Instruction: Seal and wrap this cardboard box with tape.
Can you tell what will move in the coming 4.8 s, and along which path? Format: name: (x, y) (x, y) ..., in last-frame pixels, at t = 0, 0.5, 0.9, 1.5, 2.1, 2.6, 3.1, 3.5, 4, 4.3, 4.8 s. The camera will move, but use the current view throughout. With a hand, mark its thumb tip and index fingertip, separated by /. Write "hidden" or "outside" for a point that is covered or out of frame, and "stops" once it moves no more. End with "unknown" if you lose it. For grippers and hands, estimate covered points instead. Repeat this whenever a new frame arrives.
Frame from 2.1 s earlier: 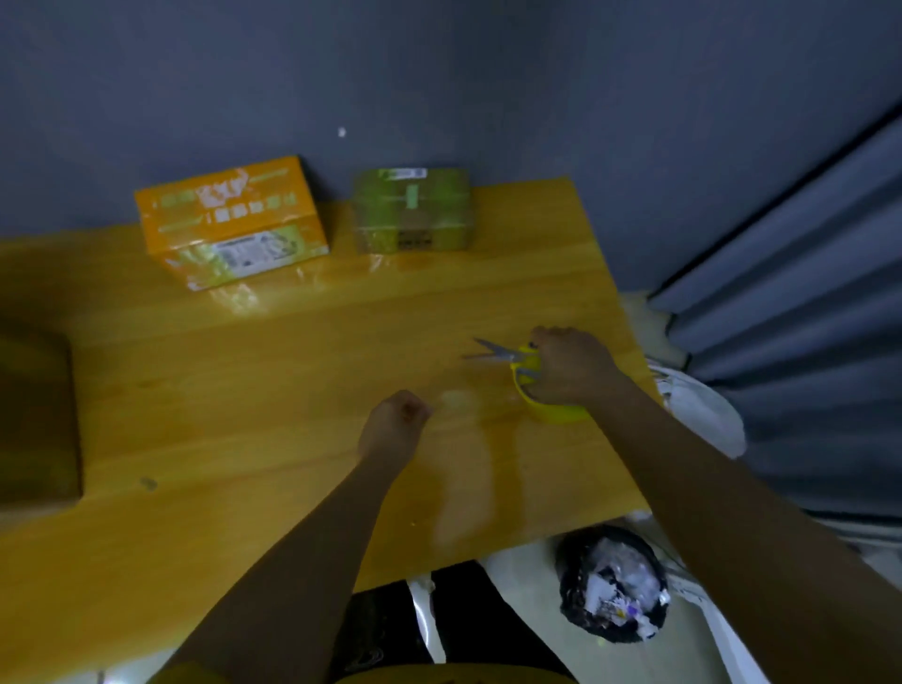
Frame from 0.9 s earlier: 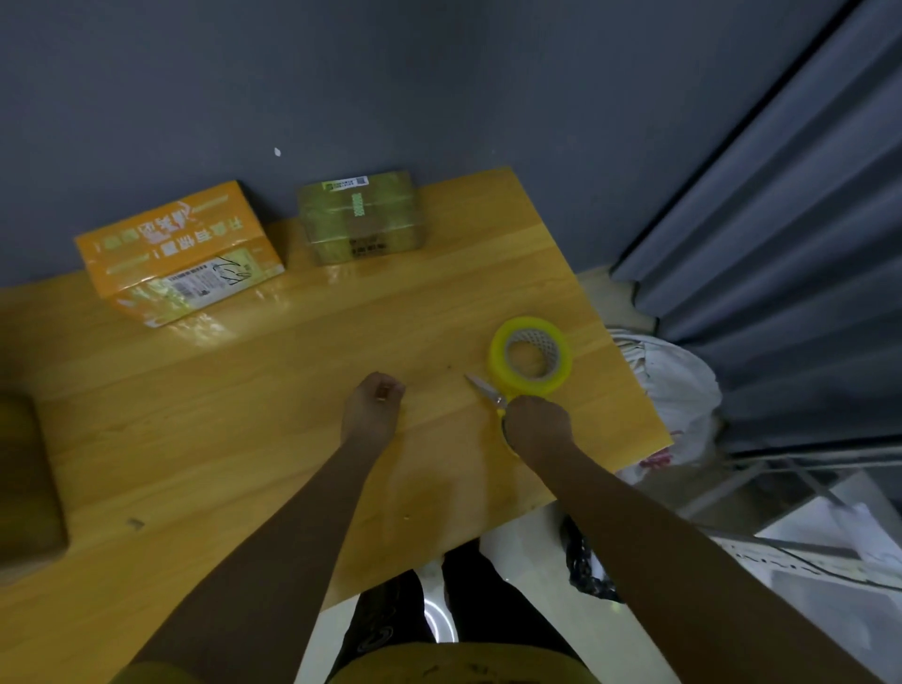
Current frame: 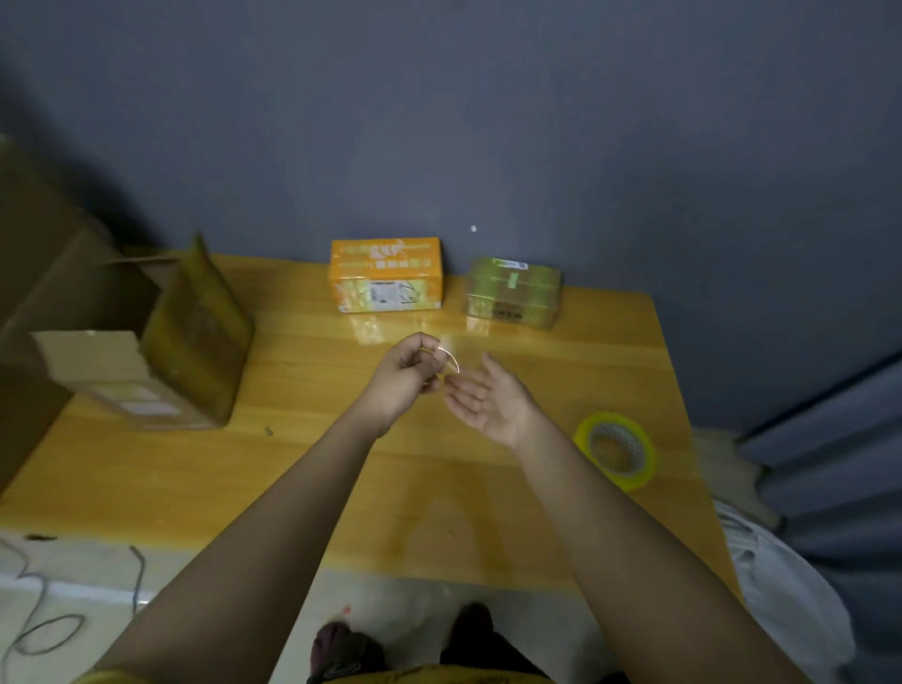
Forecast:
small open brown cardboard box: (148, 346) (148, 346) (148, 346) (148, 346) (151, 331) (171, 345) (129, 334) (137, 335) stops
strip of clear tape: (447, 358) (174, 367) (49, 341) (63, 213) (122, 197) (129, 252) (77, 252) (61, 300) (67, 314) (72, 318) (89, 320)
left hand: (443, 353)/(446, 358) (163, 356)/(160, 366) outside outside/(16, 217) (107, 249)/(123, 230) (135, 269)/(149, 248) (73, 265)/(94, 251) (65, 342)/(106, 321) (64, 351)/(112, 311) (68, 353)/(113, 306) (91, 352)/(107, 301)
right hand: (479, 354)/(451, 371) (247, 335)/(258, 333) (105, 315)/(139, 292) (102, 187)/(115, 184) (125, 182)/(120, 179) (137, 207)/(145, 210) (86, 208)/(89, 207) (69, 263)/(60, 256) (72, 286)/(56, 282) (77, 292)/(61, 290) (86, 290)/(68, 289)

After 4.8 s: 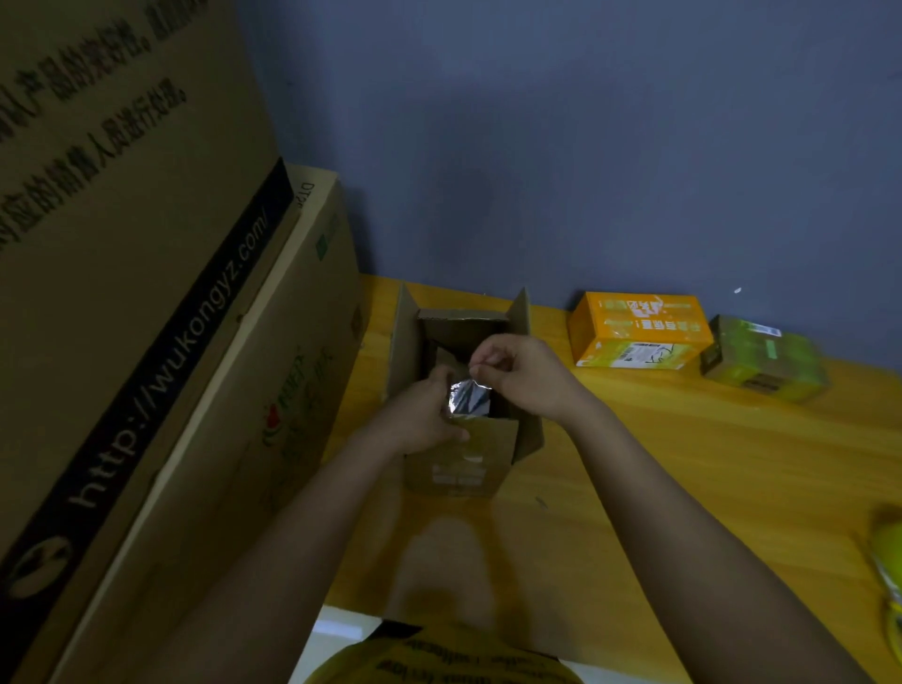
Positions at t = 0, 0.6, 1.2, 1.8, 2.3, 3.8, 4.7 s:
left hand: (470, 435)/(460, 371) (470, 436)/(450, 352) (479, 429)/(451, 365) (461, 414)/(449, 352) (476, 447)/(445, 339) (487, 436)/(482, 437) (475, 462)/(462, 458)
right hand: (474, 368)/(469, 369) (510, 336)/(528, 280) (467, 431)/(488, 405) (467, 461)/(488, 374) (492, 433)/(513, 366) (479, 443)/(490, 448) (471, 462)/(494, 453)

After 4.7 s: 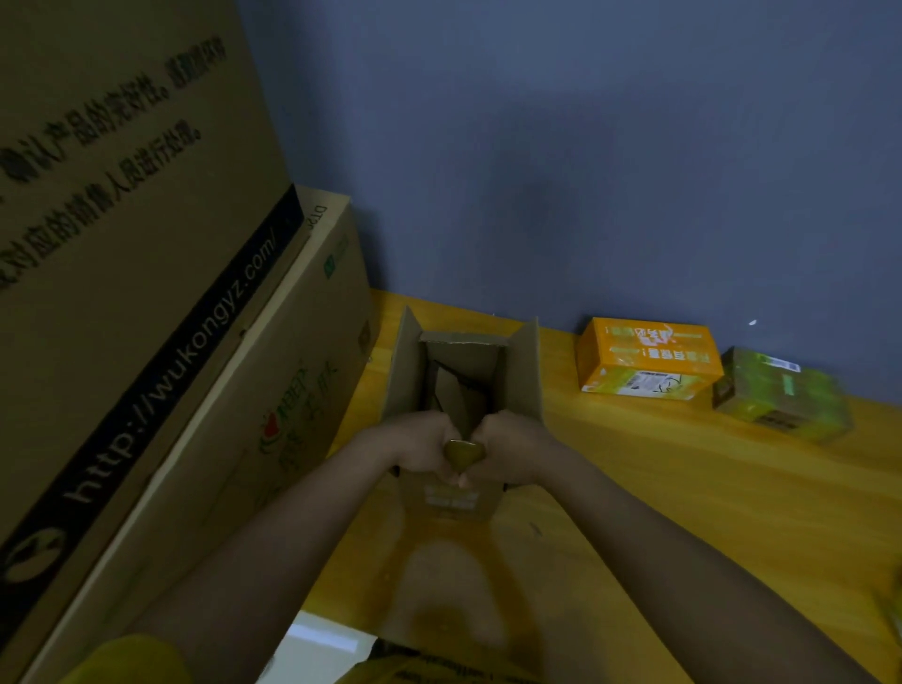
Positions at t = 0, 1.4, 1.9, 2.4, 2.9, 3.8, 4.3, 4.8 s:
yellowish roll of packing tape: outside outside outside outside outside outside outside (899, 628)
small open brown cardboard box: (461, 420) (470, 422) (478, 423) (479, 425) (459, 441) stops
left hand: (462, 483)/(450, 478) (461, 458)/(447, 478) (468, 482)/(449, 483) (468, 473)/(462, 471) (621, 434)/(637, 401) outside outside/(901, 586) outside/(898, 597)
right hand: (457, 483)/(481, 475) (463, 481)/(484, 473) (474, 482)/(487, 462) (485, 487)/(492, 446) (671, 517)/(671, 478) outside outside outside

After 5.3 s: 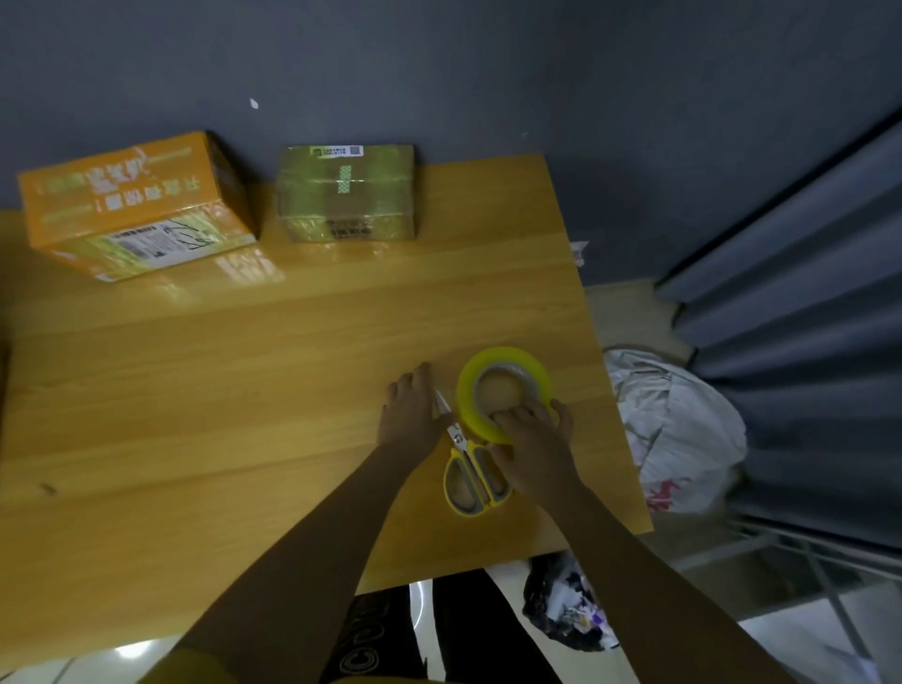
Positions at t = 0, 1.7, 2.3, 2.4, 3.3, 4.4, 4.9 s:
yellow-handled scissors: (467, 456) (401, 477) (391, 481) (391, 481) (391, 481) (391, 481) (383, 477)
yellowish roll of packing tape: (503, 394) (510, 390) (514, 389) (513, 388) (512, 390) (510, 350) (508, 353)
left hand: (456, 413)/(428, 361) (410, 437)/(390, 374) (448, 409)/(448, 363) (450, 402)/(455, 376) (435, 391)/(436, 392) (381, 393)/(380, 391) (381, 383)/(387, 375)
right hand: (488, 435)/(487, 414) (492, 434)/(491, 404) (493, 430)/(491, 406) (492, 430)/(491, 404) (492, 431)/(492, 409) (454, 376)/(489, 361) (382, 483)/(423, 457)

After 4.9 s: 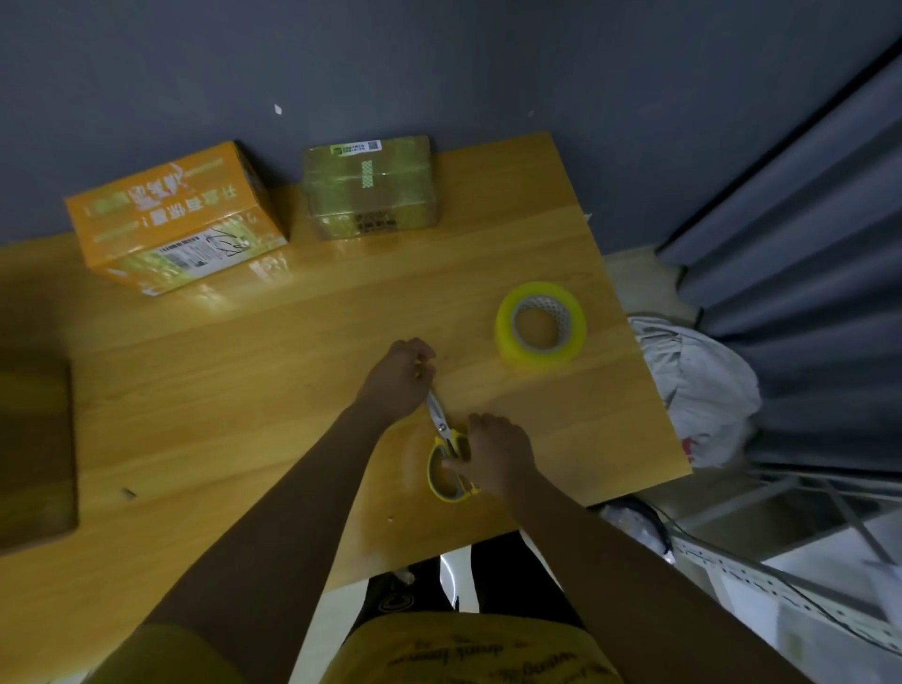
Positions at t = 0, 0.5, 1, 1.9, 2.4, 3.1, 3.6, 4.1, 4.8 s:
yellow-handled scissors: (447, 444) (474, 437) (539, 328) (485, 345) (491, 352) (513, 377) (522, 392) stops
strip of clear tape: hidden hidden hidden hidden hidden hidden hidden (360, 339) outside
left hand: (430, 361)/(432, 354) (437, 362)/(436, 344) (424, 352)/(429, 342) (420, 356)/(429, 345) (402, 348)/(407, 336) (434, 349)/(436, 333) (427, 329)/(439, 308) (305, 386)/(311, 368) outside
right hand: (440, 454)/(473, 427) (482, 438)/(494, 415) (542, 327)/(562, 310) (494, 321)/(492, 313) (514, 339)/(479, 345) (534, 466)/(539, 439) (474, 342)/(504, 285) (401, 312)/(401, 319) outside

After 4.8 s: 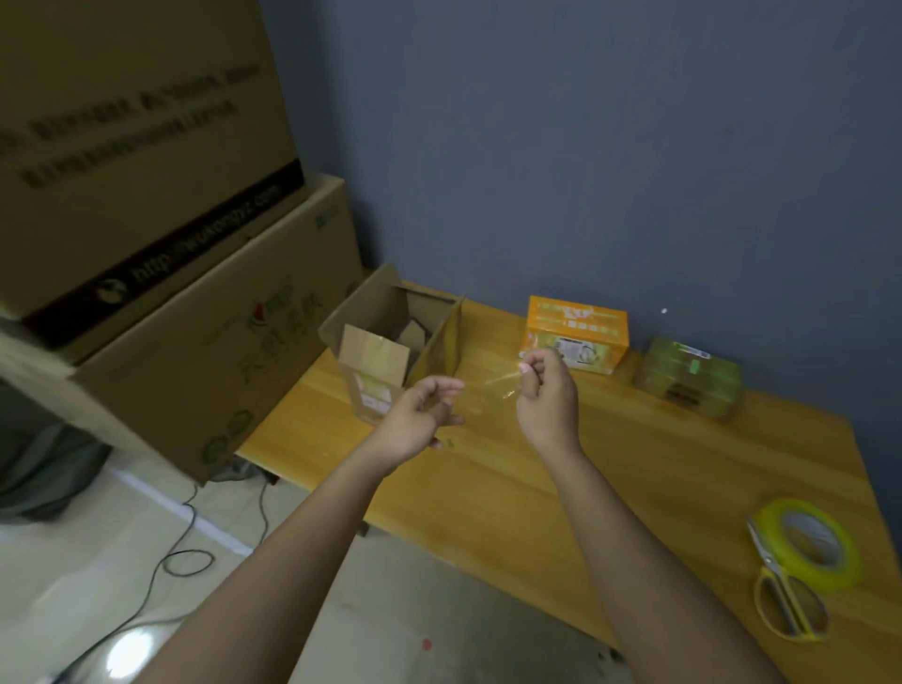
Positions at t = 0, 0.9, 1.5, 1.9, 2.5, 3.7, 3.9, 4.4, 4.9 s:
small open brown cardboard box: (393, 346) (403, 341) (401, 311) (441, 304) (442, 322) stops
strip of clear tape: (492, 389) (460, 237) (498, 242) (476, 258) (445, 286) (434, 342) (429, 341) (422, 325) (424, 321)
left hand: (447, 395)/(464, 386) (399, 272)/(405, 287) (460, 294)/(458, 309) (437, 304)/(423, 308) (425, 326)/(427, 327) (433, 326)/(442, 331) (433, 325)/(441, 331) (428, 317)/(441, 328) (414, 317)/(442, 318)
right hand: (531, 367)/(522, 368) (484, 218)/(478, 225) (524, 230)/(521, 235) (502, 241)/(499, 237) (465, 267)/(463, 257) (444, 331)/(440, 324) (443, 327)/(439, 318) (437, 317)/(433, 304) (433, 312)/(432, 299)

